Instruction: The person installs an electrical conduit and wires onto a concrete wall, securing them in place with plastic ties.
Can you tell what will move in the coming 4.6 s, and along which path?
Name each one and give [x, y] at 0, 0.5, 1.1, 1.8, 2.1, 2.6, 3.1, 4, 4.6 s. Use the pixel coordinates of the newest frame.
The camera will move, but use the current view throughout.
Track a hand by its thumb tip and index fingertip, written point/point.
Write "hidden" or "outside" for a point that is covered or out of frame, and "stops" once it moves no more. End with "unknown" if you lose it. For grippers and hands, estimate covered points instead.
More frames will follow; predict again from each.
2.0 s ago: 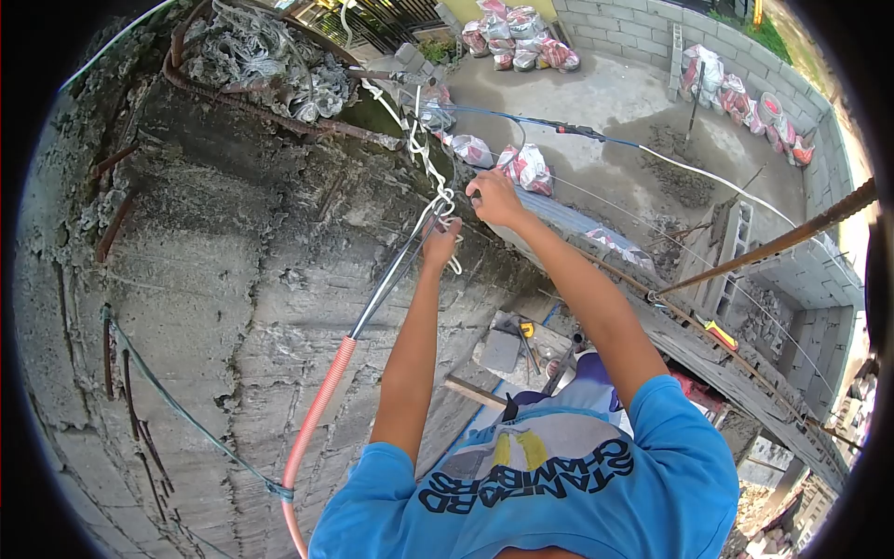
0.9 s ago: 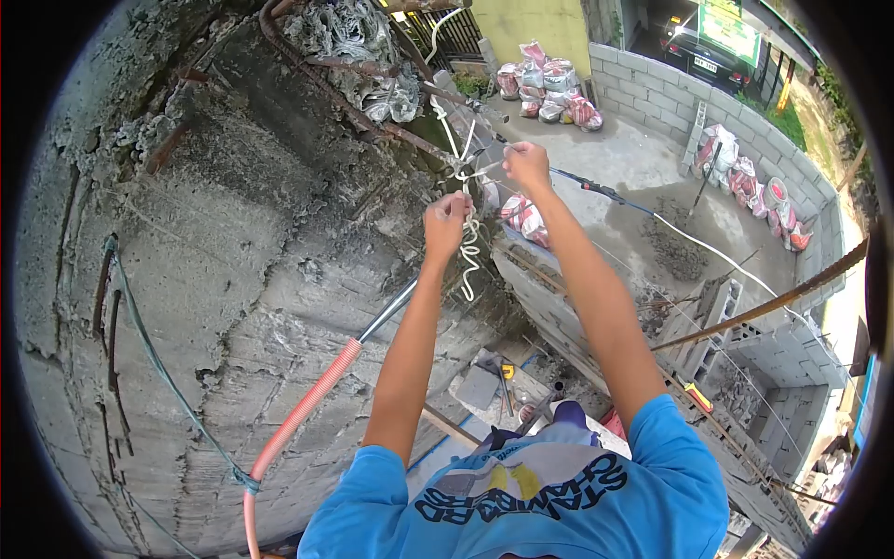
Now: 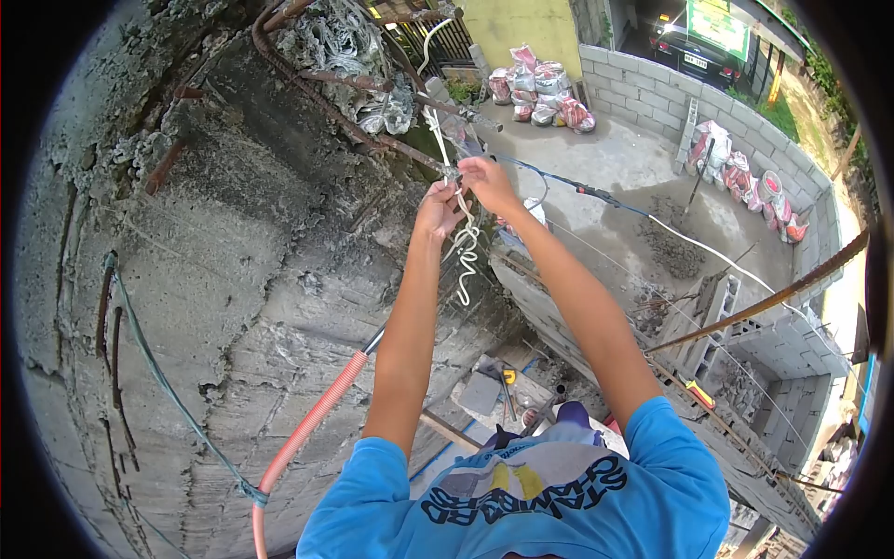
left hand: [451, 182]/[450, 184] [455, 185]/[452, 182] [447, 177]/[424, 163] [450, 144]/[454, 145] [434, 157]/[434, 162] [440, 151]/[450, 153] [403, 154]/[417, 150] [439, 171]/[447, 169] [449, 139]/[447, 141]
right hand: [461, 176]/[459, 167] [456, 142]/[452, 136] [464, 161]/[461, 162] [482, 162]/[478, 164] [480, 164]/[474, 164] [479, 159]/[474, 161] [447, 161]/[432, 151] [473, 170]/[463, 183] [466, 173]/[460, 186]

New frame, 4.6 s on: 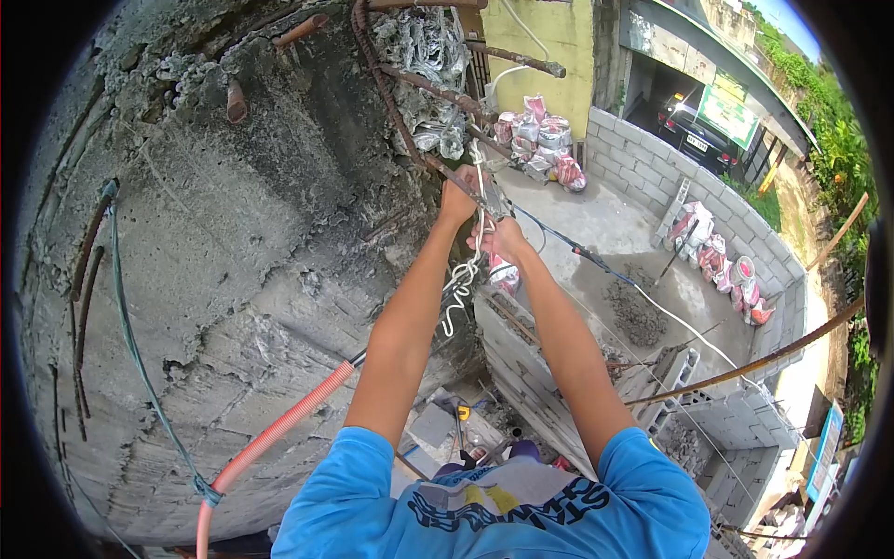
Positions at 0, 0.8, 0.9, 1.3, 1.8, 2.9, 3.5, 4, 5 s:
white coiled electrical wire: [469, 266] [476, 263] [473, 260] [476, 263] [473, 265] [462, 275] [473, 271] [494, 268] [472, 270]
left hand: [482, 176]/[477, 177] [492, 173]/[480, 162] [491, 174]/[478, 162] [472, 168]/[466, 169] [460, 195]/[446, 194] [443, 256]/[442, 251] [470, 326]/[475, 315] [485, 245]/[482, 227] [482, 221]/[469, 193]
right hand: [488, 212]/[479, 223] [488, 213]/[484, 220] [487, 214]/[486, 223] [487, 217]/[488, 225] [481, 218]/[474, 229] [443, 208]/[443, 213] [498, 260]/[498, 239] [516, 235]/[505, 240] [480, 222]/[480, 213]

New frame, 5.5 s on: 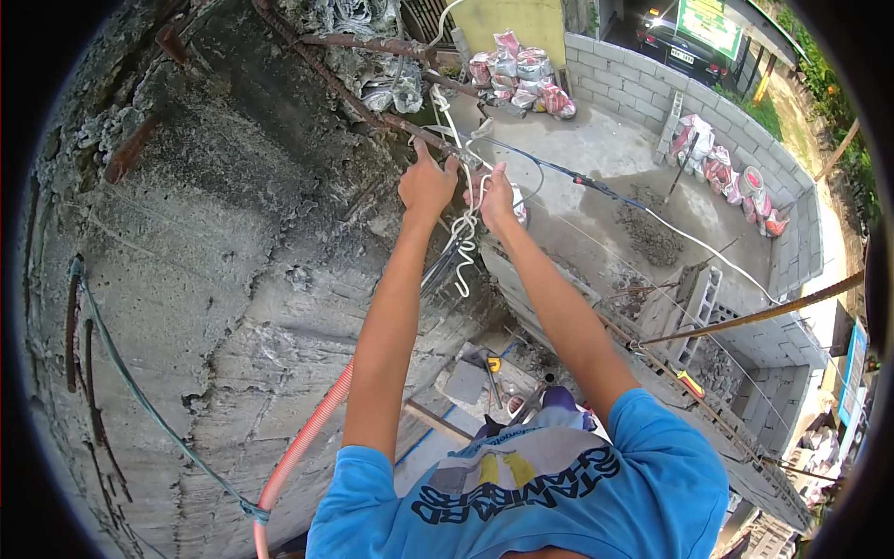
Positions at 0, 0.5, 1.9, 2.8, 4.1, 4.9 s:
orange corrugated conduit with dark wires: [341, 387] [341, 387] [341, 387] [341, 387] [341, 387] [366, 382]
left hand: [448, 162]/[427, 150] [461, 137]/[433, 114] [450, 121]/[456, 131] [439, 138]/[437, 143] [518, 335]/[525, 327] [471, 240]/[464, 239]
right hand: [503, 163]/[478, 170] [479, 156]/[471, 170] [495, 165]/[482, 174] [464, 160]/[462, 174] [498, 249]/[487, 245] [467, 261]/[461, 249]

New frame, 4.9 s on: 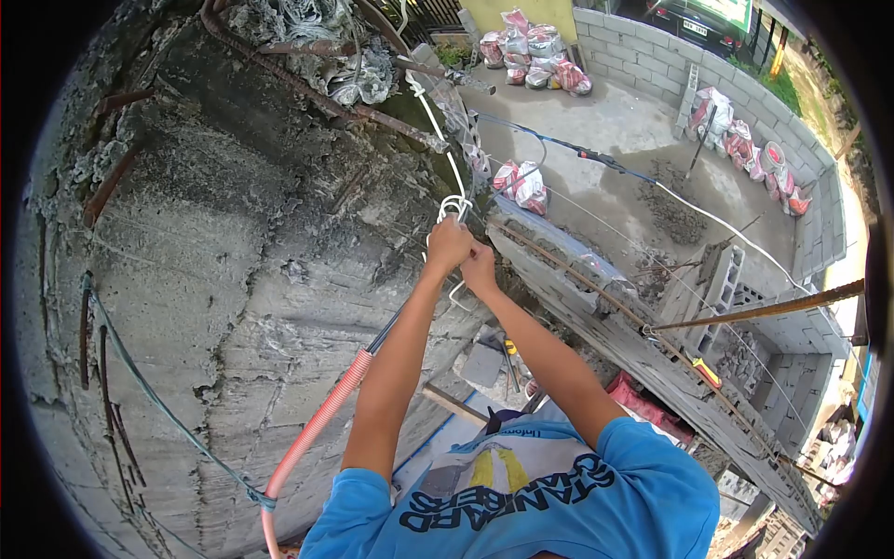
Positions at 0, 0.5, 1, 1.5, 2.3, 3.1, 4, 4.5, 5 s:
white coiled electrical wire: [454, 210] [455, 203] [462, 206] [462, 201] [474, 178] [473, 190] [476, 187] stops
orange corrugated conduit with dark wires: [355, 370] [363, 367] [347, 371] [357, 365] [368, 361] [356, 361] [358, 375] [358, 385] [344, 397]
left hand: [463, 224]/[458, 223] [469, 224]/[469, 215] [459, 220]/[470, 224] [465, 210]/[473, 199] [476, 211]/[484, 216] [466, 217]/[471, 206] [472, 215]/[478, 206] [482, 213]/[489, 207] [482, 206]/[485, 197]
right hand: [463, 245]/[457, 233] [466, 217]/[473, 220] [484, 233]/[491, 229] [450, 184]/[451, 186] [465, 172]/[468, 177] [505, 191]/[509, 197] [457, 236]/[460, 226] [499, 183]/[495, 178] [488, 178]/[480, 175]

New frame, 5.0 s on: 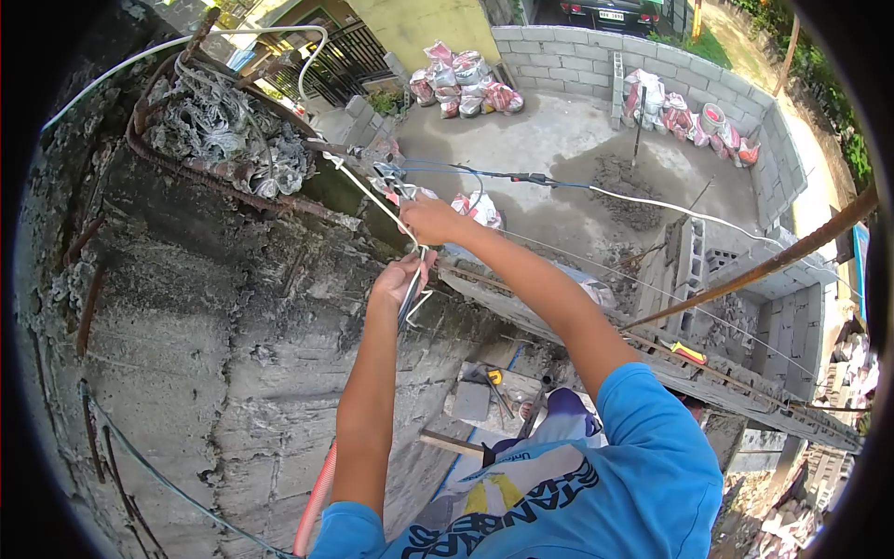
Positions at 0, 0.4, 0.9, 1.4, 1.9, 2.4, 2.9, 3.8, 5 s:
orange corrugated conduit with dark wires: [330, 461] [337, 456] [359, 425] [368, 420] [371, 419] [357, 427] [347, 432] [328, 432] [327, 434]
right hand: [418, 231]/[410, 231] [438, 230]/[438, 223] [410, 233]/[400, 236] [399, 264]/[406, 264] [379, 268]/[394, 261] [381, 275]/[399, 266] [375, 238]/[381, 238] [390, 221]/[387, 216] [384, 207]/[389, 208]

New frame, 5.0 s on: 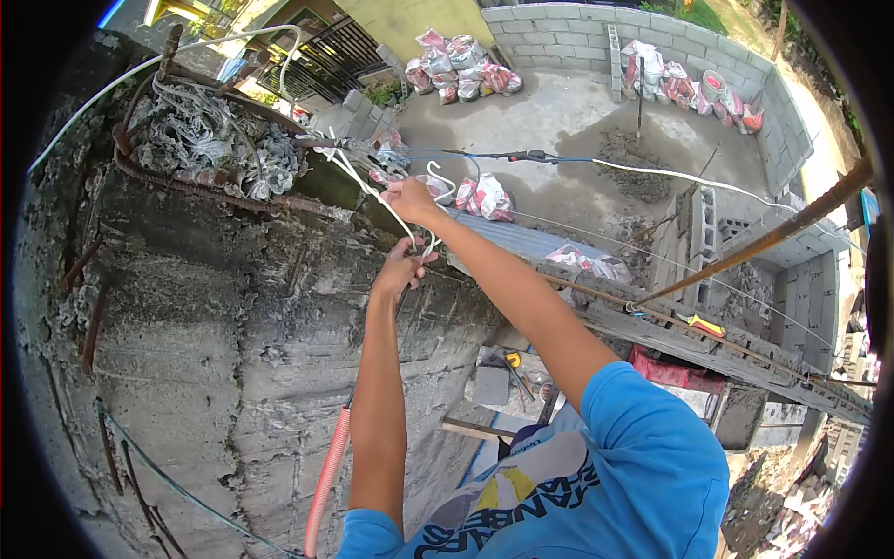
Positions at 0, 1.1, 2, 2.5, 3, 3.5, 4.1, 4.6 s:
white coiled electrical wire: [419, 235] [437, 230] [416, 234] [407, 226] [397, 221] [396, 209] [455, 253] [424, 208]
left hand: [422, 261]/[424, 243] [419, 260]/[417, 241] [415, 241]/[410, 244] [417, 252]/[408, 240] [408, 262]/[414, 251] [411, 252]/[404, 258] [428, 271]/[408, 263] [414, 231]/[399, 242]
right hand: [382, 197]/[387, 197] [414, 179]/[417, 188] [465, 310]/[456, 301] [435, 270]/[437, 251] [422, 255]/[414, 234] [409, 226]/[406, 224] [457, 265]/[452, 248] [437, 208]/[431, 188]

